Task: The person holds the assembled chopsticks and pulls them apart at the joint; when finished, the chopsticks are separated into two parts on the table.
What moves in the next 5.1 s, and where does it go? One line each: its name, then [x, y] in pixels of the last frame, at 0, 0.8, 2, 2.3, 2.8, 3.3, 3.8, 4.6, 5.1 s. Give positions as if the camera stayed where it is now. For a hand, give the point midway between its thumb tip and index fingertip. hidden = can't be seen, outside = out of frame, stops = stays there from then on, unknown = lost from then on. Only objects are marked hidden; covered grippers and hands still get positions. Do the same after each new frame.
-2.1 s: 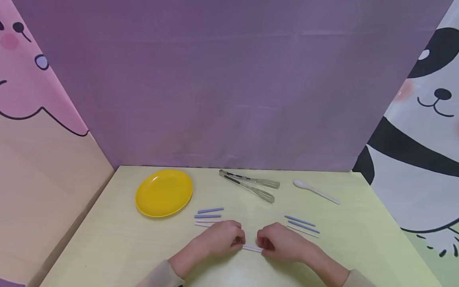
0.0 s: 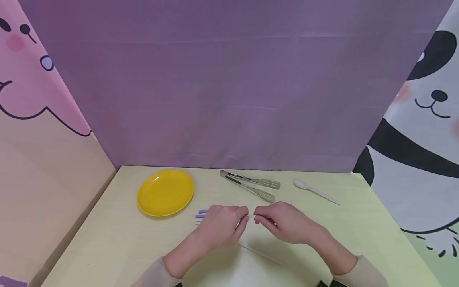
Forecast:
white chopstick half: [248, 216] [254, 218] [255, 212] [254, 220] [255, 218] [201, 197] [198, 211] [211, 221] [213, 226]
white chopstick half: [255, 216] [262, 217] [261, 212] [262, 219] [263, 219] [315, 189] [324, 204] [298, 227] [295, 236]
left hand: [252, 217] [256, 220] [255, 216] [254, 222] [254, 221] [210, 204] [202, 215] [217, 220] [221, 226]
right hand: [267, 219] [275, 221] [273, 216] [274, 223] [275, 221] [317, 195] [326, 206] [307, 226] [303, 235]

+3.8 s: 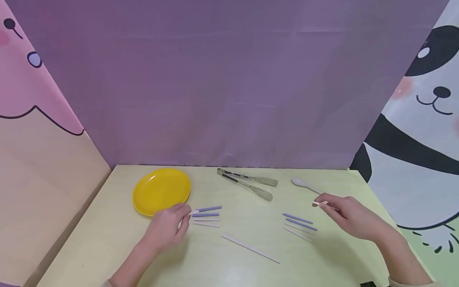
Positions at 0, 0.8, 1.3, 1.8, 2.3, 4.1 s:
white chopstick half: [192, 213] [206, 223] [209, 227] [212, 232] [202, 231] [202, 231]
white chopstick half: [321, 203] [295, 226] [292, 235] [296, 238] [301, 241] [301, 241]
white chopstick half: [265, 256] [265, 256] [265, 256] [265, 256] [255, 251] hidden
left hand: [198, 215] [213, 219] [217, 225] [223, 227] [248, 237] unknown
right hand: [323, 206] [304, 225] [300, 234] [290, 234] [265, 246] unknown

